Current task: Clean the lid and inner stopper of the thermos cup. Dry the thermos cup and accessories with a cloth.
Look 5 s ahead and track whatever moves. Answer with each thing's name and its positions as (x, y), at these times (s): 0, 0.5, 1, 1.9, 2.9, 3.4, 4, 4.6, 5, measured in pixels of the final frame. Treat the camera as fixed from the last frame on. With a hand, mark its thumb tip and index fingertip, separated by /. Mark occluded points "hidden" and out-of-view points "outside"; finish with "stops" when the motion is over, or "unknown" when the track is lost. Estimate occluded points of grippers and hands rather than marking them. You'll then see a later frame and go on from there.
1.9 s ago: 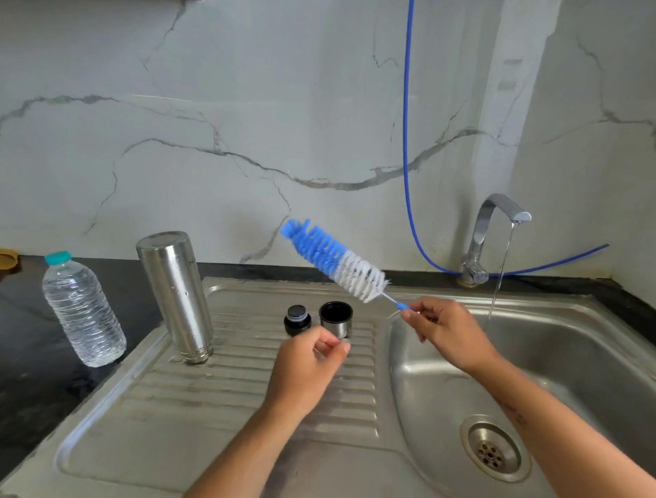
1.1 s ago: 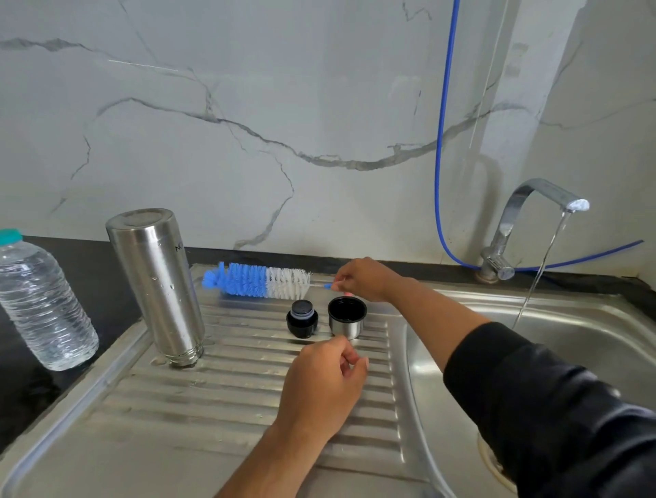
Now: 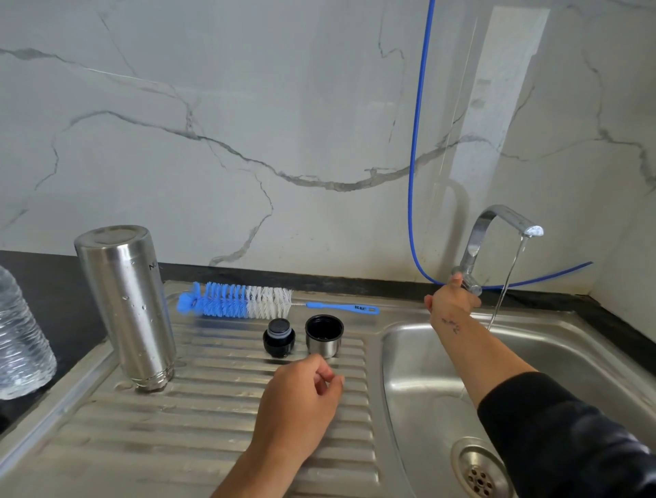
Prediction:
stainless steel thermos body: (129, 308) (129, 308) (129, 308) (122, 317) (408, 406) (477, 414) (525, 406) (506, 399) (417, 322)
left hand: (343, 374)/(335, 384) (341, 374)/(335, 384) (339, 371)/(332, 381) (148, 291)/(101, 278) (366, 466)/(367, 377) outside/(452, 413) outside/(514, 416) outside/(501, 414) (446, 381)/(420, 337)
right hand: (461, 273)/(465, 297) (477, 266)/(454, 276) (396, 322)/(390, 325) (317, 394)/(313, 410) (479, 320)/(430, 326) (483, 344)/(496, 333) outside outside outside

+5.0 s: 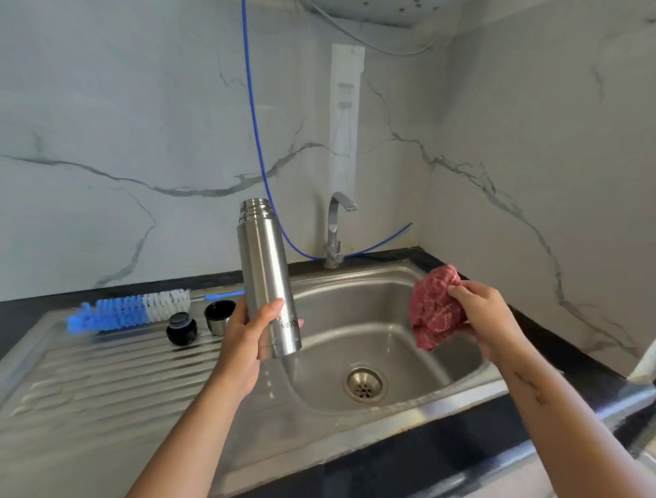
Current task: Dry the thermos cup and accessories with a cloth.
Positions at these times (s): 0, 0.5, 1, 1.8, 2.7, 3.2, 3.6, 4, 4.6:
stainless steel thermos body: (269, 279) (227, 280) (209, 266) (213, 269) (256, 288) (149, 262) (182, 260) (250, 295) (172, 261)
red checked cloth: (436, 306) (260, 274) (214, 288) (228, 273) (248, 222) (195, 292) (198, 295) (252, 244) (213, 284)
left hand: (285, 307)/(277, 290) (247, 304)/(236, 290) (196, 279)/(223, 277) (210, 281)/(216, 276) (273, 305)/(267, 278) (170, 278)/(166, 277) (176, 278)/(200, 270) (251, 284)/(263, 283) (164, 274)/(174, 273)
right hand: (451, 287)/(443, 291) (285, 279)/(285, 262) (210, 327)/(210, 280) (225, 294)/(242, 256) (265, 247)/(270, 212) (194, 322)/(203, 273) (194, 328)/(198, 277) (254, 272)/(258, 234) (213, 307)/(216, 266)

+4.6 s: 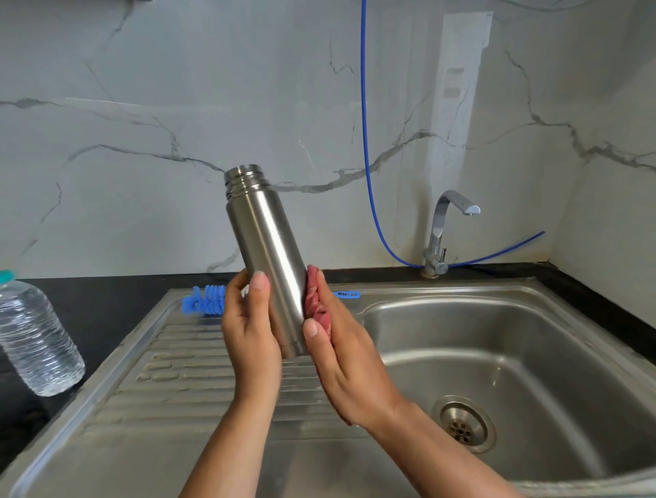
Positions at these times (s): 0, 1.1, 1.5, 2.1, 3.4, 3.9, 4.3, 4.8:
stainless steel thermos body: (272, 262) (346, 293) (274, 268) (350, 309) (263, 301) (268, 295) (296, 292) (360, 351)
red checked cloth: (316, 303) (379, 336) (333, 357) (369, 334) (349, 367) (363, 361) (358, 344) (424, 335)
left hand: (264, 276)/(273, 274) (360, 316)/(344, 284) (285, 283)/(282, 285) (370, 316)/(374, 306) (320, 303)/(295, 277) (327, 308)/(308, 284) (343, 322)/(331, 299) (382, 373)/(373, 350)
right hand: (309, 319)/(315, 272) (377, 276)/(352, 256) (323, 311)/(320, 270) (371, 278)/(381, 233) (376, 279)/(341, 279) (369, 283)/(339, 299) (376, 274)/(345, 264) (404, 270)/(372, 249)

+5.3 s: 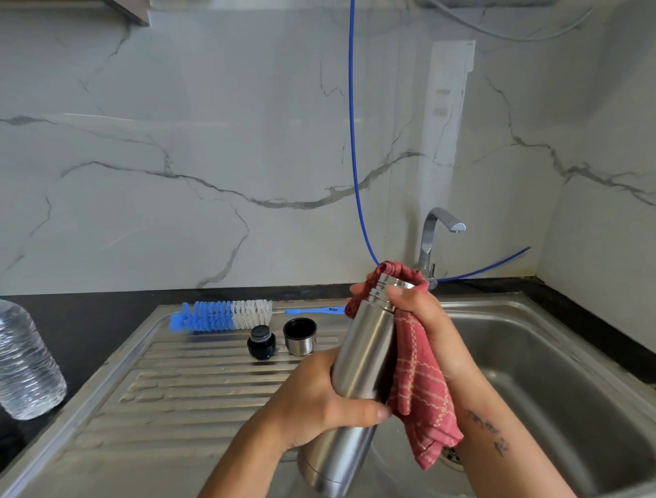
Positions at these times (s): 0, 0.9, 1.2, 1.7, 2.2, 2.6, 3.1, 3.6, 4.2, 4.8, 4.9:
stainless steel thermos body: (358, 377) (391, 338) (392, 332) (394, 325) (395, 330) (395, 333) (394, 332) (391, 334) (385, 314) (398, 325) (399, 325)
red checked cloth: (418, 370) (458, 350) (463, 347) (474, 346) (473, 348) (474, 346) (473, 346) (448, 343) (550, 397) outside outside
left hand: (383, 411)/(381, 368) (395, 406)/(373, 328) (383, 394)/(364, 326) (377, 370)/(347, 317) (378, 368)/(352, 317) (381, 383)/(358, 327) (382, 380)/(362, 323) (380, 389)/(361, 324) (389, 380)/(359, 324) (399, 385)/(375, 336) (400, 386)/(376, 338)
right hand: (382, 289)/(372, 278) (431, 274)/(418, 272) (439, 271)/(430, 272) (456, 266)/(454, 272) (454, 272)/(447, 277) (456, 274)/(443, 279) (452, 273)/(444, 276) (443, 272)/(437, 280) (528, 314)/(519, 313) outside outside

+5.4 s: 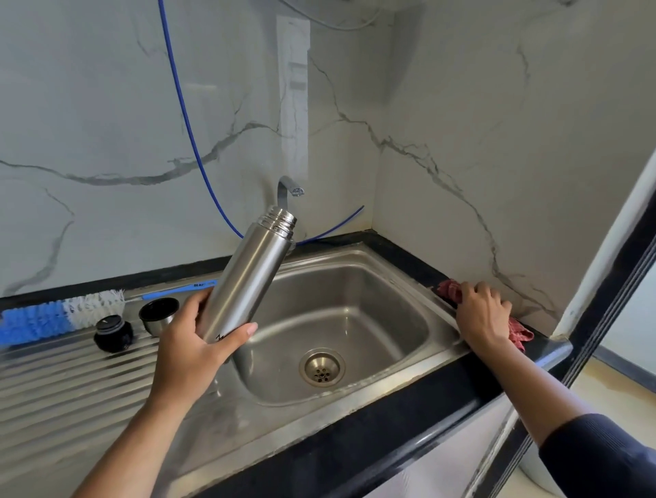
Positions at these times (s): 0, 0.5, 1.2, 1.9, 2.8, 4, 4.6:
stainless steel thermos body: (246, 278) (235, 269) (95, 313) (12, 392) outside stops
red checked cloth: (497, 316) (480, 316) stops
black inner stopper: (113, 334) (113, 334) (113, 334) (113, 334) (113, 334) (124, 328) (292, 309)
left hand: (259, 331)/(227, 293) (243, 320)/(211, 288) (130, 355)/(90, 330) (66, 430)/(12, 397) (36, 425)/outside (123, 335)/(109, 320) (307, 309)/(292, 297)
right hand: (475, 306)/(471, 297) (305, 268)/(307, 267) (56, 331)/(105, 274) outside/(17, 336) outside/(1, 365) (182, 304)/(182, 310) (386, 304)/(394, 300)

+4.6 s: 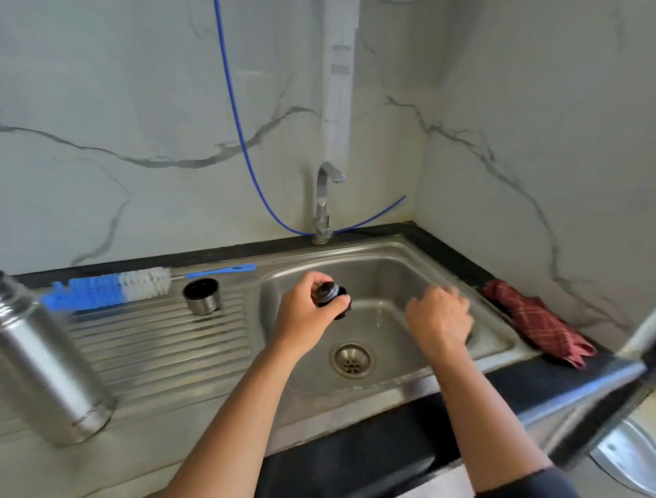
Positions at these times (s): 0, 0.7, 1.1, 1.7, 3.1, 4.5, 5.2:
red checked cloth: (539, 323) (414, 302) (313, 299) (304, 319) (298, 310) (314, 305) (297, 324)
black inner stopper: (331, 299) (303, 291) (293, 291) (295, 279) (282, 281) (300, 285) (275, 276)
left hand: (345, 300)/(331, 286) (302, 280)/(299, 285) (296, 284)/(294, 283) (306, 289)/(291, 263) (276, 274)/(283, 274) (312, 299)/(300, 271) (292, 290)/(281, 266)
right hand: (429, 302)/(438, 298) (423, 267)/(423, 289) (303, 271)/(314, 278) (324, 262)/(292, 275) (310, 266)/(302, 247) (334, 261)/(306, 258) (308, 269)/(283, 270)

